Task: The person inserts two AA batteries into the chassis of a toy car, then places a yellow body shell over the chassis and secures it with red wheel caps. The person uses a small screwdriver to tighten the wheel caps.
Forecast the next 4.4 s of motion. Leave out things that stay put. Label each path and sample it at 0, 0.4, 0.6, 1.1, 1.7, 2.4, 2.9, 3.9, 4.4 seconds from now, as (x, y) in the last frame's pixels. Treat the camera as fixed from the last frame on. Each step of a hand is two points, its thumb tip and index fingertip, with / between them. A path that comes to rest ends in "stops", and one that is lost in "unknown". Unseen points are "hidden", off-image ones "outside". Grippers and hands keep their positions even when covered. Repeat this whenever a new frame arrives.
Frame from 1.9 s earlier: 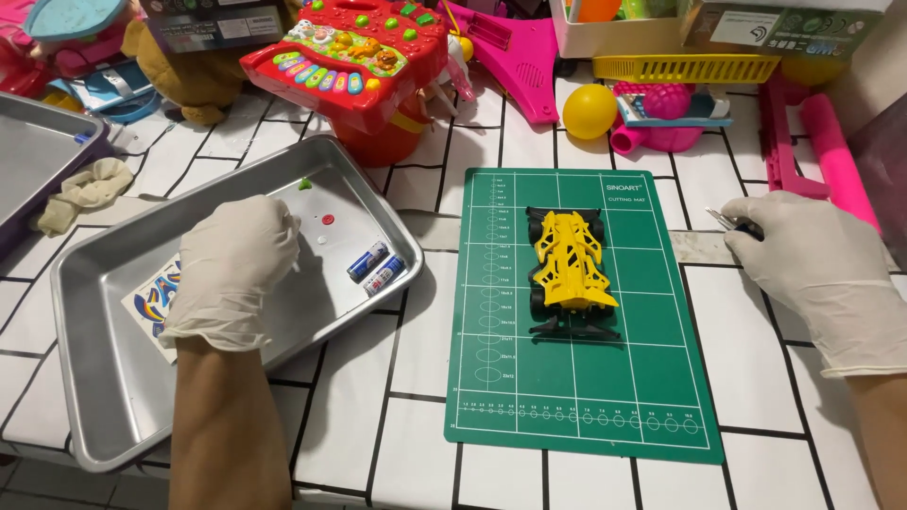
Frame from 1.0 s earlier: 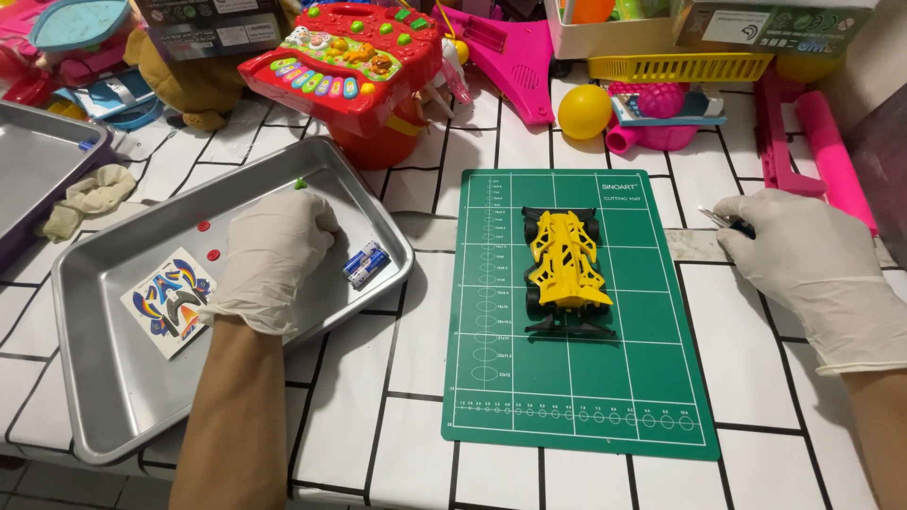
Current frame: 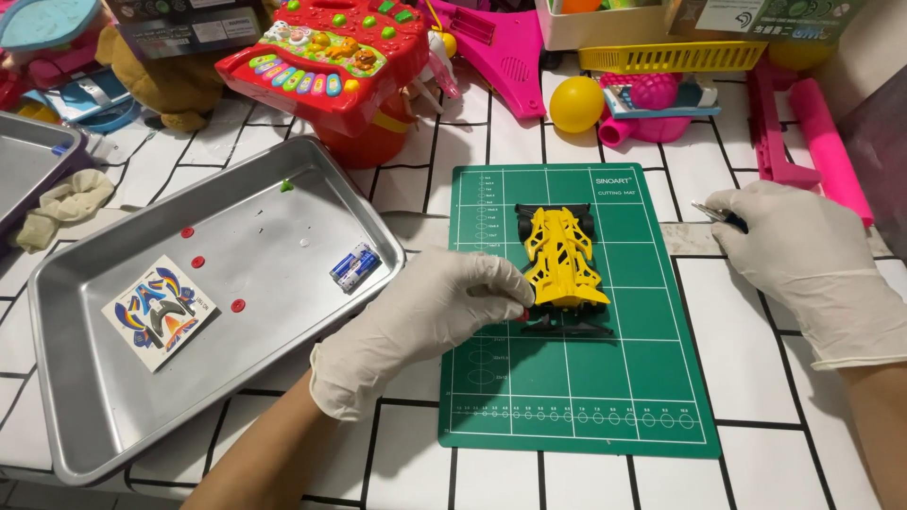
red wheel cap: (522, 315) (525, 327) (526, 329) stops
left hand: (520, 315)/(524, 304) (521, 323)/(521, 312) (523, 323)/(524, 315) (522, 322)/(524, 320) (523, 328)/(527, 328) (520, 342)/(530, 332) (360, 327)/(330, 311) (286, 312)/(265, 313) (277, 300)/(282, 286)
right hand: (722, 222)/(713, 203) (719, 222)/(711, 202) (716, 225)/(711, 202) (717, 223)/(709, 203) (715, 223)/(710, 204) (713, 225)/(713, 204) (706, 226)/(708, 207) (697, 229)/(702, 210) (703, 233)/(705, 212)

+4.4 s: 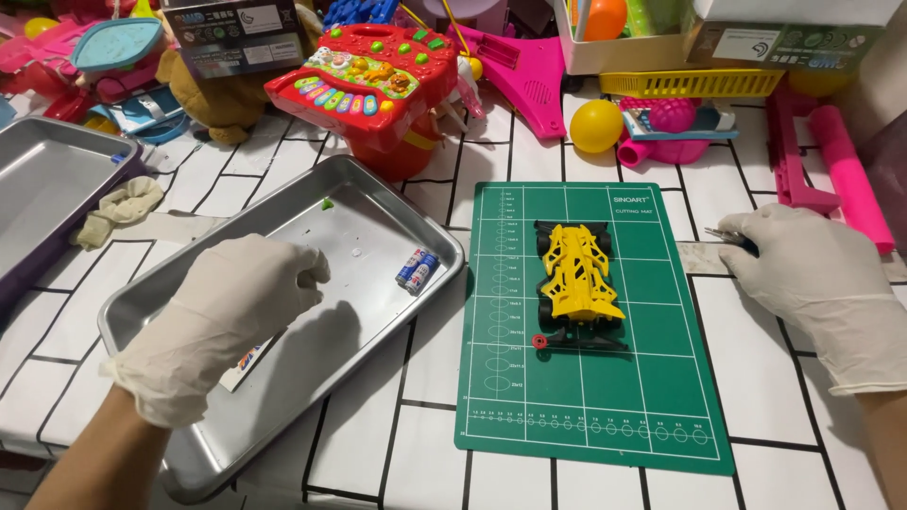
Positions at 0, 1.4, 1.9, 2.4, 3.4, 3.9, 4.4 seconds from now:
red wheel cap: hidden (618, 301) (634, 329) (628, 330) (626, 336) (636, 338) (636, 338)
left hand: (312, 296)/(317, 284) (618, 310)/(612, 282) (588, 295)/(593, 263) (593, 311)/(598, 281) (594, 311)/(597, 282) (496, 302)/(501, 272) (258, 297)/(253, 280)
right hand: (724, 249)/(726, 229) (617, 315)/(615, 296) (644, 355)/(676, 347) (635, 358)/(664, 345) (637, 362)/(657, 350) (656, 310)/(649, 283) (650, 305)/(638, 280)

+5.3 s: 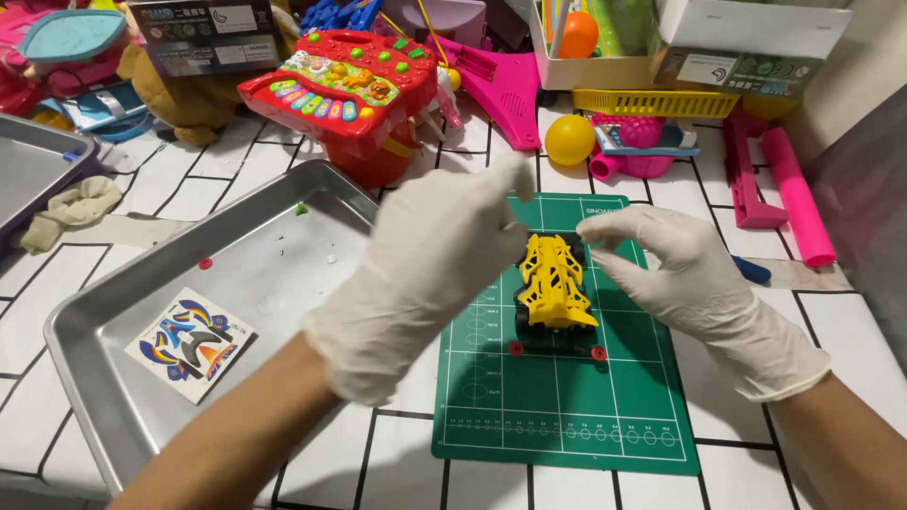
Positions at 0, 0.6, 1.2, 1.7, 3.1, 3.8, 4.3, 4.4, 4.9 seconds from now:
yellow and black toy car: (554, 286) (554, 286) (565, 283) (565, 328) (565, 342) stops
red wheel cap: hidden (573, 239) (596, 227) (592, 261) (587, 276) stops
left hand: (505, 225)/(522, 187) (559, 239)/(558, 202) (564, 258)/(543, 195) (576, 320)/(550, 244) (578, 335)/(552, 273) stops
right hand: (592, 253)/(583, 234) (565, 235)/(563, 222) (597, 239)/(591, 212) (598, 274)/(581, 246) (594, 282)/(582, 271) (595, 287)/(581, 275) (602, 276)/(584, 265) stops

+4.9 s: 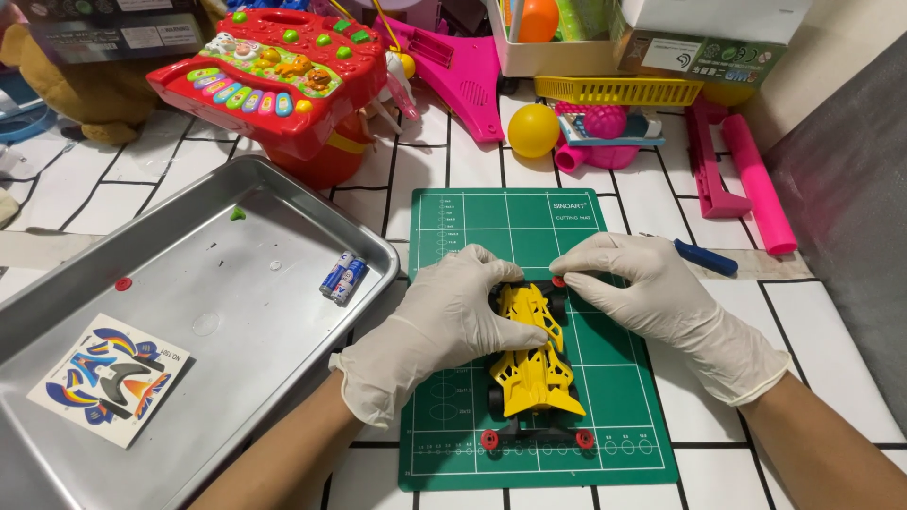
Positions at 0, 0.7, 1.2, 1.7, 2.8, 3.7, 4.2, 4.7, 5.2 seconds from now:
red wheel cap: (123, 283) (123, 283) hidden hidden (487, 280) (484, 281) (484, 280) (482, 280) hidden
left hand: (546, 344)/(517, 278) (316, 332)/(338, 304) (128, 292)/(126, 282) (113, 277)/(140, 278) (484, 270)/(495, 267) (474, 271)/(483, 272) (475, 270)/(482, 276) (477, 270)/(484, 266) (476, 279)/(485, 279)

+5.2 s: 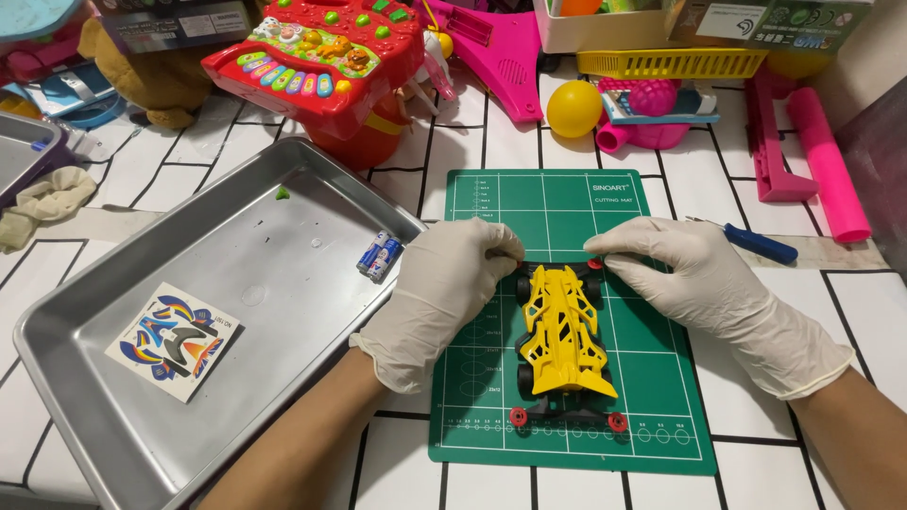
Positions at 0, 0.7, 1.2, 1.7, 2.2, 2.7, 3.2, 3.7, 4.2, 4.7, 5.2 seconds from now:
small blue-handled screwdriver: (748, 241) (748, 241) (748, 241) (748, 241) (748, 241) (748, 241) (748, 241) (703, 259) (663, 276) (651, 293) (650, 294)
tiny screw: (266, 241) (266, 241) (266, 241) (266, 241) hidden hidden hidden hidden hidden (569, 286) (571, 287)
left hand: (511, 260)/(520, 260) (511, 262)/(520, 258) (511, 262)/(520, 258) (505, 243)/(513, 231) (262, 237)/(272, 234) (249, 249)/(256, 233) (245, 231)/(260, 226) (483, 264)/(493, 258) (562, 280)/(574, 238) stops
right hand: (603, 263)/(587, 247) (597, 268)/(589, 258) (598, 266)/(588, 256) (680, 227)/(675, 207) (705, 244)/(694, 219) (709, 238)/(695, 223) (713, 235)/(699, 229) (671, 229)/(656, 204) (614, 287)/(592, 263) (611, 297)/(589, 280) (612, 299)/(593, 283)

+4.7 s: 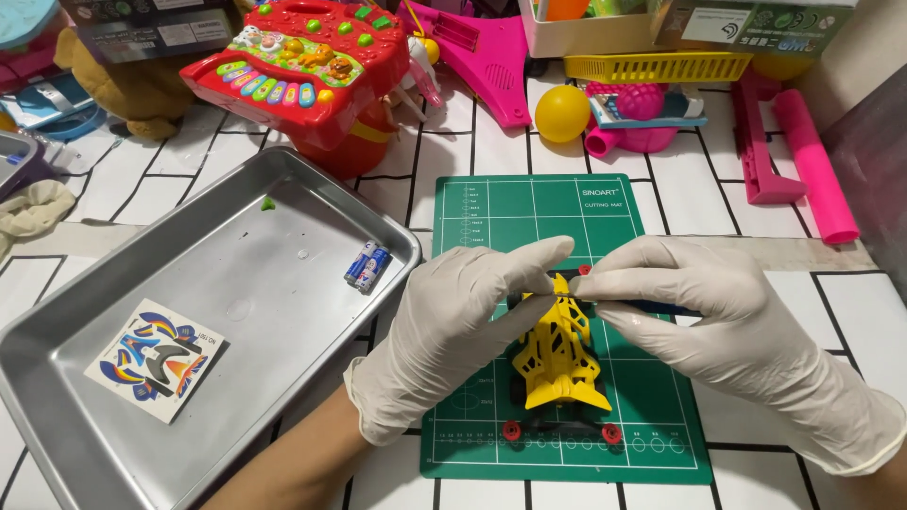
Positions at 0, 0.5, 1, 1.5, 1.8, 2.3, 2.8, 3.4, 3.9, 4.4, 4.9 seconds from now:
small blue-handled screwdriver: (638, 303) (637, 304) (639, 306) (643, 309) (644, 308) (644, 307) (641, 307) (630, 278) (645, 289) (564, 385) (527, 411)
tiny screw: (557, 295) (559, 296) (559, 298) (564, 300) (564, 301) (569, 301) (569, 304) hidden hidden (500, 421) (501, 423)
left hand: (548, 285)/(564, 242) (553, 285)/(566, 242) (552, 285)/(567, 245) (549, 281)/(572, 255) (549, 287)/(576, 256) (551, 291)/(576, 254) (570, 293)/(578, 256) (537, 268)/(545, 232) (554, 288)/(572, 245) (472, 385)/(474, 406) (477, 416)/(493, 415)
right hand: (599, 305)/(577, 289) (600, 307)/(580, 291) (596, 307)/(580, 293) (593, 309)/(580, 295) (596, 311)/(585, 294) (600, 307)/(590, 285) (600, 312)/(589, 285) (607, 293)/(632, 253) (622, 305)/(681, 249) (565, 404)/(558, 367) (548, 424)/(533, 396)

